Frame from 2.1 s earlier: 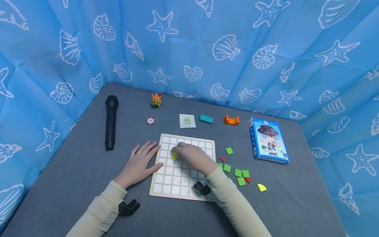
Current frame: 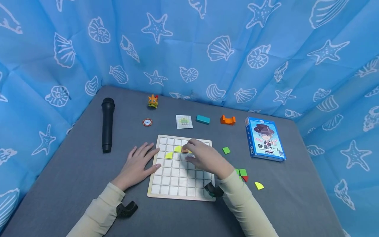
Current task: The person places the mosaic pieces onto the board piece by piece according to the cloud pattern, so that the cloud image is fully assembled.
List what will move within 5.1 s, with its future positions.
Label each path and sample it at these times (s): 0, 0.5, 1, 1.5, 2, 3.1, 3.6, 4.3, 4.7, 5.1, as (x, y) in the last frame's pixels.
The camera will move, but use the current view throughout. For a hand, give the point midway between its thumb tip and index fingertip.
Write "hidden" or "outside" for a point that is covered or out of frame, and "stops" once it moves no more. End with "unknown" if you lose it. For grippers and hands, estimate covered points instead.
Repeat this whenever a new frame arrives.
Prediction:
yellow quarter-circle tile: (259, 186) (259, 186) (259, 186) (259, 185) (245, 178) (239, 185) (236, 183) (185, 169) (171, 160) (168, 160)
right hand: (188, 156) (236, 163) (257, 170) (262, 187) (248, 179) (243, 185) (239, 185) (188, 172) (174, 163) (171, 163)

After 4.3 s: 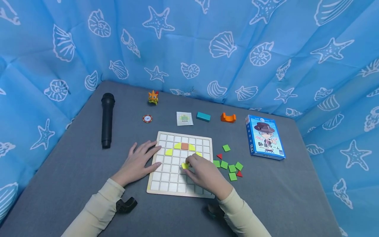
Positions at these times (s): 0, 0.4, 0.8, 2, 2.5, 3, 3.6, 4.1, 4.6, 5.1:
yellow quarter-circle tile: (185, 166) (171, 157) stops
right hand: (188, 169) (174, 160) (171, 160) (171, 161) (172, 160) (172, 161) (181, 155) (229, 148) stops

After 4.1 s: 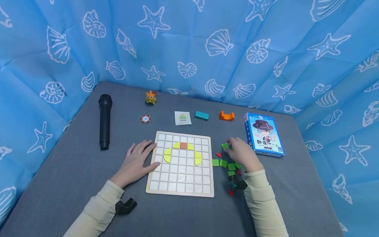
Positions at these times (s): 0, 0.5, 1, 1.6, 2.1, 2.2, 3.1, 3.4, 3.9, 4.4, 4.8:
green square tile: (225, 146) (225, 146) (224, 146) (212, 144) (195, 152) (193, 153) stops
right hand: (228, 146) (228, 146) (228, 147) (216, 146) (200, 153) (198, 154) (195, 156) (196, 156) (226, 153) (243, 164) (242, 163)

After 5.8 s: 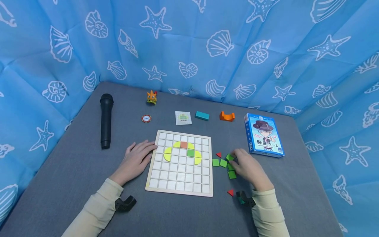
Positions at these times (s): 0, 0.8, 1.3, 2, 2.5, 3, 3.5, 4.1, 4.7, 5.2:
green square tile: (230, 158) (196, 159) (191, 160) stops
green square tile: (223, 163) (223, 163) (223, 163) (223, 163) (223, 163) (223, 163) (223, 163) (223, 162) (224, 159) (208, 153)
right hand: (233, 159) (201, 161) (195, 163) (194, 163) (194, 163) (195, 162) (222, 154) (225, 161) (228, 160) (212, 154)

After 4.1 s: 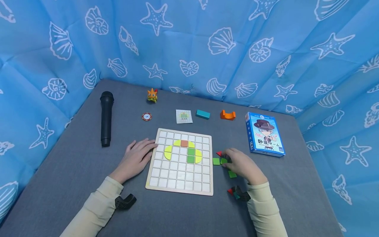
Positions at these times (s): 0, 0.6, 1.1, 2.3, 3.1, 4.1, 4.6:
green square tile: (224, 161) (225, 158) (209, 152) (186, 152) stops
red triangle tile: (230, 191) (230, 191) hidden hidden hidden (231, 190) (230, 183)
right hand: (225, 160) (228, 159) (213, 153) (190, 153) (191, 154) (239, 190) (235, 184)

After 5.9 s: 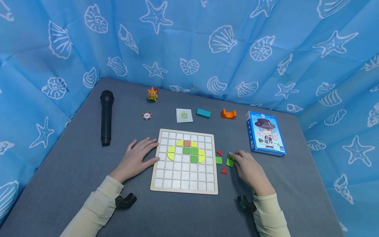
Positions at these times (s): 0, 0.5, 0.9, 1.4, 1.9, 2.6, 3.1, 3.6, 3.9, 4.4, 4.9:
green square tile: (231, 156) (231, 155) (231, 154) (229, 151) (197, 149) (180, 150) stops
right hand: (236, 159) (237, 159) (236, 157) (232, 153) (202, 151) (185, 153) (183, 152) (183, 153) (188, 151) (220, 152) (224, 162)

